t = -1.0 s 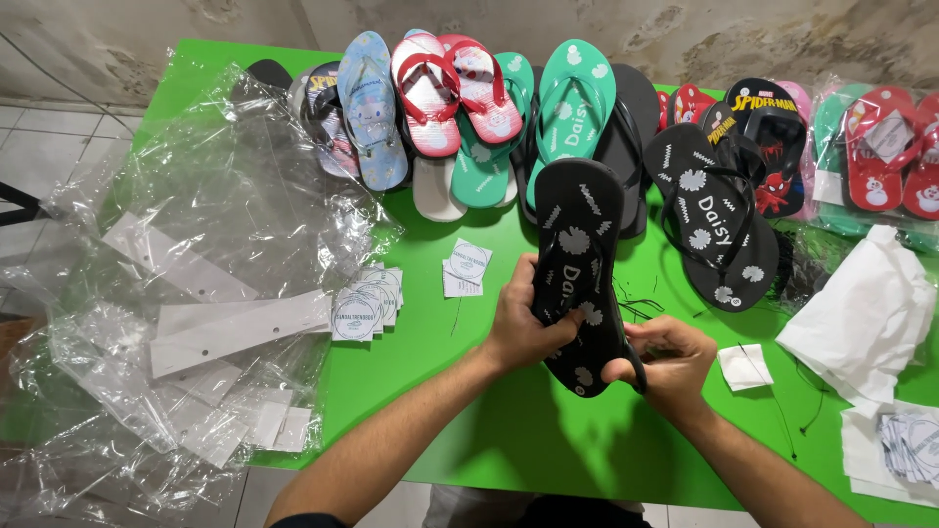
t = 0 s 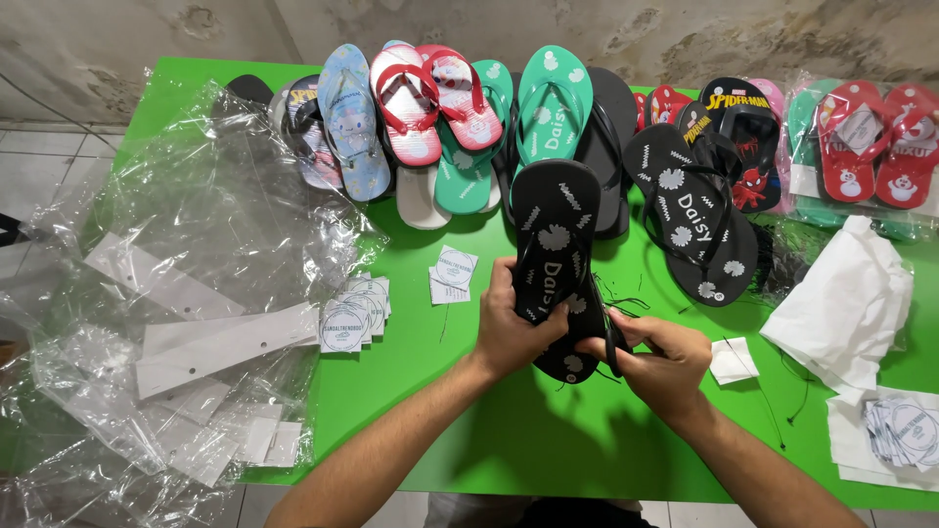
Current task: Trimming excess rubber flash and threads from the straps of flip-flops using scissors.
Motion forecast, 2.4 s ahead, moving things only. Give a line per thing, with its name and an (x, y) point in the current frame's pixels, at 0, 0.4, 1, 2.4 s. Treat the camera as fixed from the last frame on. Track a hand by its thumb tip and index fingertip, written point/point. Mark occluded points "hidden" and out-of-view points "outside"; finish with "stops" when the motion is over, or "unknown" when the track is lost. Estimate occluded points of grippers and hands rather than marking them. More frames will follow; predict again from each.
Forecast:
black Daisy flip-flop: (556, 270) (555, 279) (546, 278) (532, 330)
black-handled scissors: (606, 334) (611, 341) (608, 342) (625, 305)
left hand: (562, 305)/(534, 275) (558, 310)/(541, 278) (548, 306)/(545, 274) (532, 326)/(551, 356)
right hand: (589, 340)/(615, 314) (599, 370)/(618, 323) (586, 344)/(600, 317) (630, 295)/(625, 295)

